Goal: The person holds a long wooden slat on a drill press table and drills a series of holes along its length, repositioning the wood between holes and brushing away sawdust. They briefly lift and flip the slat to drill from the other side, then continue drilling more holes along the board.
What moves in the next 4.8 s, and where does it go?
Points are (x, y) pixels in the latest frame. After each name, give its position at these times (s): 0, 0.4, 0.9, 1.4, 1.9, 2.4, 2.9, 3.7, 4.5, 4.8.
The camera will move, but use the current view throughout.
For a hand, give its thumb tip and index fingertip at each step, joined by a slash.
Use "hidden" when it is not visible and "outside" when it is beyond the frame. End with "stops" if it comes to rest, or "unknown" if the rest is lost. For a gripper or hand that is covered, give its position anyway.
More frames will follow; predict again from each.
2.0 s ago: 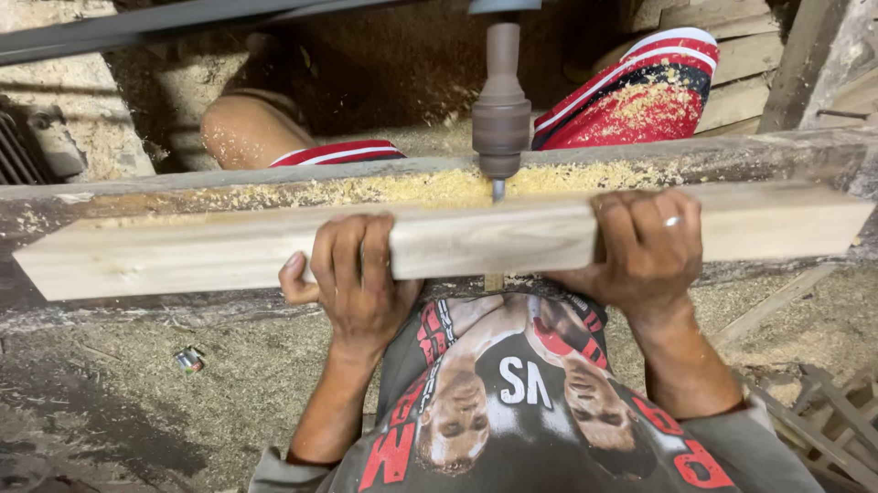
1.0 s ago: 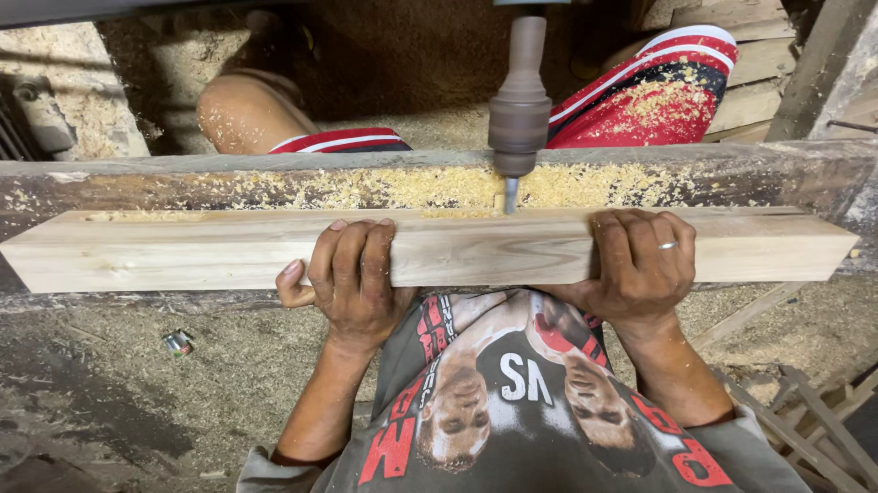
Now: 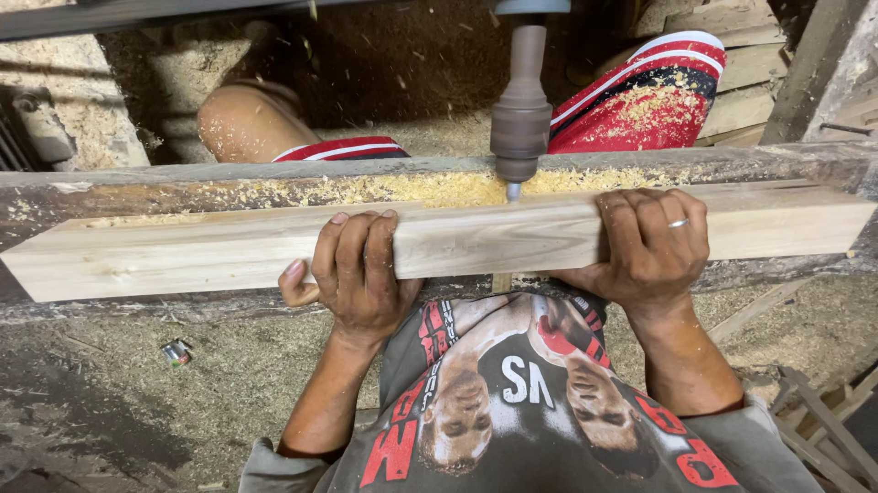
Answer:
pale wooden slat with cut slots: (442, 244) (450, 219) (422, 257) (413, 256) (409, 255) (409, 252) (405, 250) (435, 223) (401, 196) (407, 193)
left hand: (430, 248)/(390, 216) (421, 224)/(384, 196) (419, 262)/(381, 229) (419, 260)/(381, 229) (430, 266)/(385, 228) (429, 254)/(384, 226) (426, 250)/(384, 225) (428, 236)/(374, 197) (419, 208)/(367, 147) (424, 206)/(387, 146)
right hand: (532, 252)/(605, 206) (535, 228)/(615, 182) (521, 283)/(594, 235) (520, 281)/(593, 231) (518, 275)/(593, 230) (519, 271)/(595, 228) (517, 273)/(596, 227) (519, 244)/(605, 194) (541, 270)/(593, 217) (552, 273)/(600, 220)

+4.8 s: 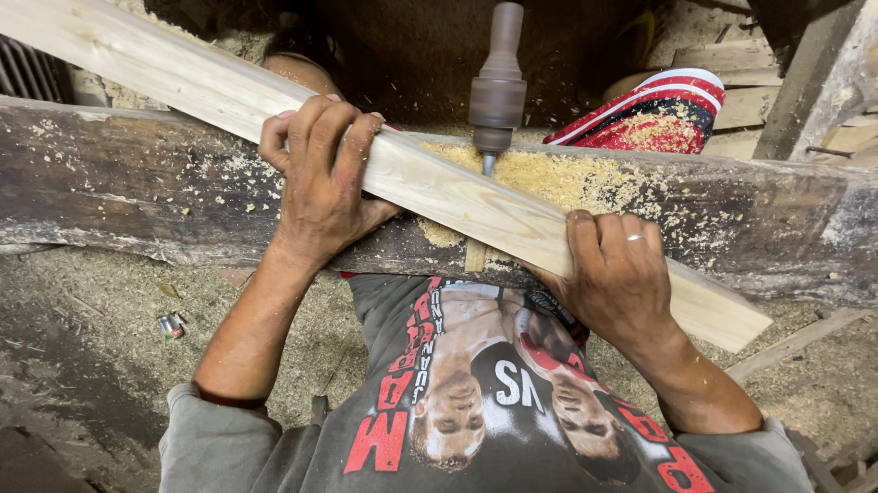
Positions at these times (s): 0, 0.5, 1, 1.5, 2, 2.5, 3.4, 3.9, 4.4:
pale wooden slat with cut slots: (391, 170) (409, 177) (435, 187) (443, 193) (447, 195) (456, 199) (522, 180) (534, 193) (470, 200)
left hand: (408, 188)/(374, 117) (429, 202)/(396, 132) (447, 226)/(426, 147) (451, 215)/(429, 153) (460, 214)/(439, 152) (468, 215)/(448, 161) (495, 182)/(449, 136) (473, 209)/(440, 167) (438, 213)/(394, 172)
right hand: (526, 267)/(576, 217) (551, 273)/(598, 214) (586, 277)/(623, 218) (595, 273)/(627, 212) (599, 286)/(630, 222) (614, 283)/(642, 218) (639, 220)/(674, 156) (614, 214)/(679, 142) (560, 226)/(624, 159)

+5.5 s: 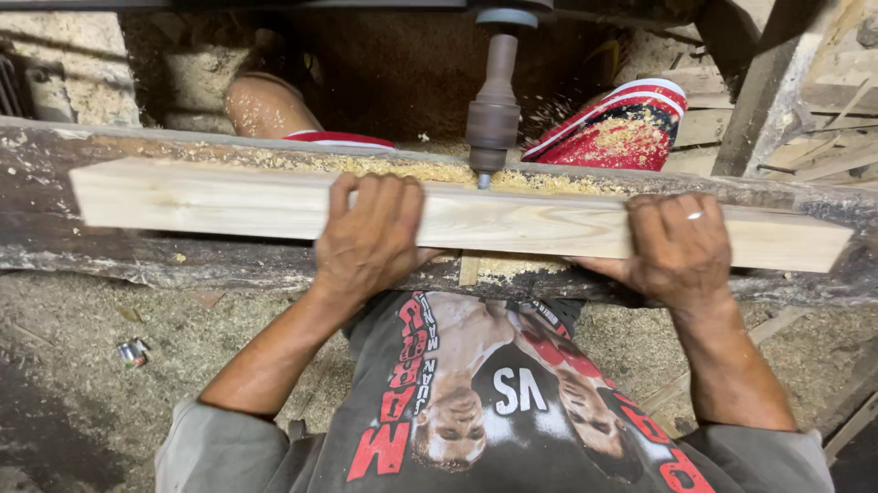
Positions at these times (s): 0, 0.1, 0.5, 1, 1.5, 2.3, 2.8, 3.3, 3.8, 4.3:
pale wooden slat with cut slots: (464, 216) (412, 214) (416, 210) (460, 203) (458, 207) (388, 216) (461, 224) (476, 230) (448, 252) (453, 270)
left hand: (437, 245)/(401, 191) (403, 244)/(356, 181) (404, 237)/(340, 178) (445, 238)/(402, 165) (458, 238)/(423, 169) (380, 232)/(324, 177) (462, 240)/(424, 184) (456, 245)/(421, 185) (409, 266)/(371, 216) (414, 280)/(374, 276)
right hand: (568, 253)/(635, 213) (531, 256)/(597, 207) (523, 244)/(584, 199) (577, 245)/(640, 198) (587, 257)/(644, 208) (511, 257)/(565, 201) (591, 255)/(650, 210) (589, 260)/(646, 213) (545, 290)/(598, 239) (534, 290)/(590, 262)

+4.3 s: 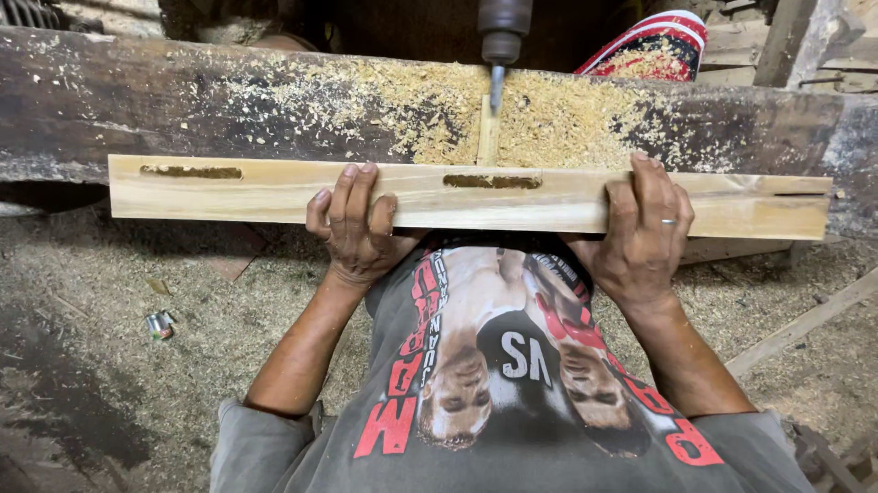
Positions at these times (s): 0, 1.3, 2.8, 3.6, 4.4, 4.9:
pale wooden slat with cut slots: (469, 197) (508, 144) (495, 155) (496, 188) (503, 170) (483, 208)
left hand: (429, 209)/(388, 198) (462, 158)/(442, 106) (460, 186)/(431, 110) (451, 212)/(418, 158) (482, 219)/(431, 161) (504, 248)/(490, 211)
right hand: (554, 224)/(613, 185) (604, 182)/(667, 115) (593, 201)/(664, 125) (582, 231)/(648, 164) (545, 222)/(600, 165) (540, 269)/(582, 232)

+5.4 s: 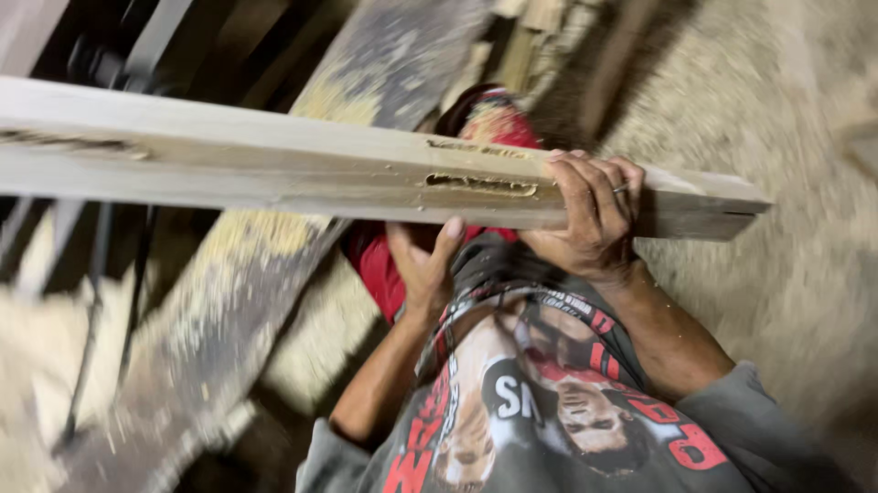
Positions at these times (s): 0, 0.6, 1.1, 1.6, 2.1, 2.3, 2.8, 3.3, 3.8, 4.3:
pale wooden slat with cut slots: (398, 171) outside outside outside outside outside outside hidden hidden hidden
pale wooden slat with dark streak and knots: hidden hidden outside outside outside outside outside (846, 15) (312, 217) (310, 187)
left hand: (459, 221)/(409, 179) (663, 416)/(730, 339) (801, 466)/outside outside outside outside (777, 241)/(813, 162) (606, 269)/(562, 200) (315, 232)/(295, 208) (295, 226)/(252, 213)
right hand: (520, 202)/(555, 163) (790, 354)/(848, 365) outside outside outside outside outside outside (365, 253)/(341, 183) (301, 236)/(263, 214)

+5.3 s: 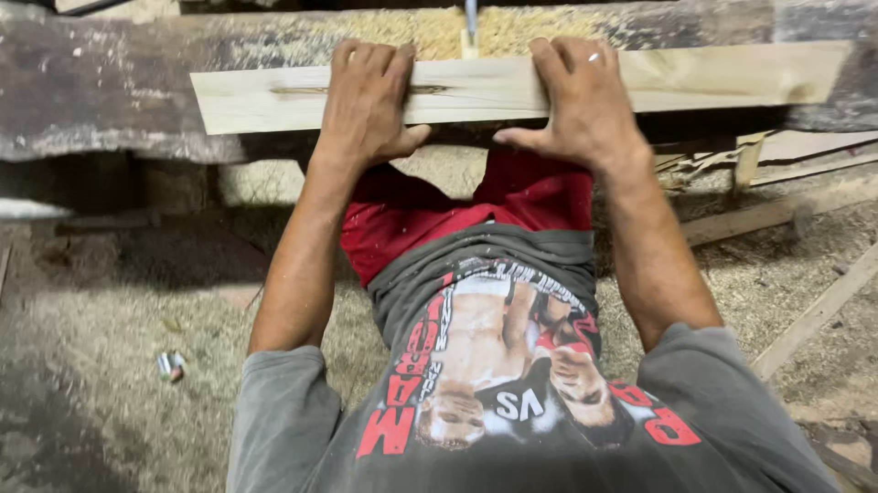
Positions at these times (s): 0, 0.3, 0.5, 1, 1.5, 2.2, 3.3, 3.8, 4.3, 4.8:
pale wooden slat with dark streak and knots: (521, 88) (520, 82) (514, 78) (509, 63) (500, 57) (507, 40) (509, 35) (507, 24) (512, 43) (515, 14)
left hand: (446, 122)/(429, 21) (435, 135)/(406, 43) (440, 129)/(405, 53) (440, 125)/(409, 65) (436, 118)/(413, 63) (444, 96)/(413, 48) (428, 81)/(413, 41) (431, 73)/(411, 34) (456, 90)/(413, 39) (451, 59)/(413, 13)
right hand: (473, 141)/(511, 15) (482, 127)/(540, 25) (493, 126)/(547, 48) (500, 123)/(552, 62) (506, 114)/(557, 61) (506, 107)/(560, 48) (503, 103)/(559, 39) (502, 92)/(561, 26) (506, 105)/(560, 42) (502, 79)/(561, 15)

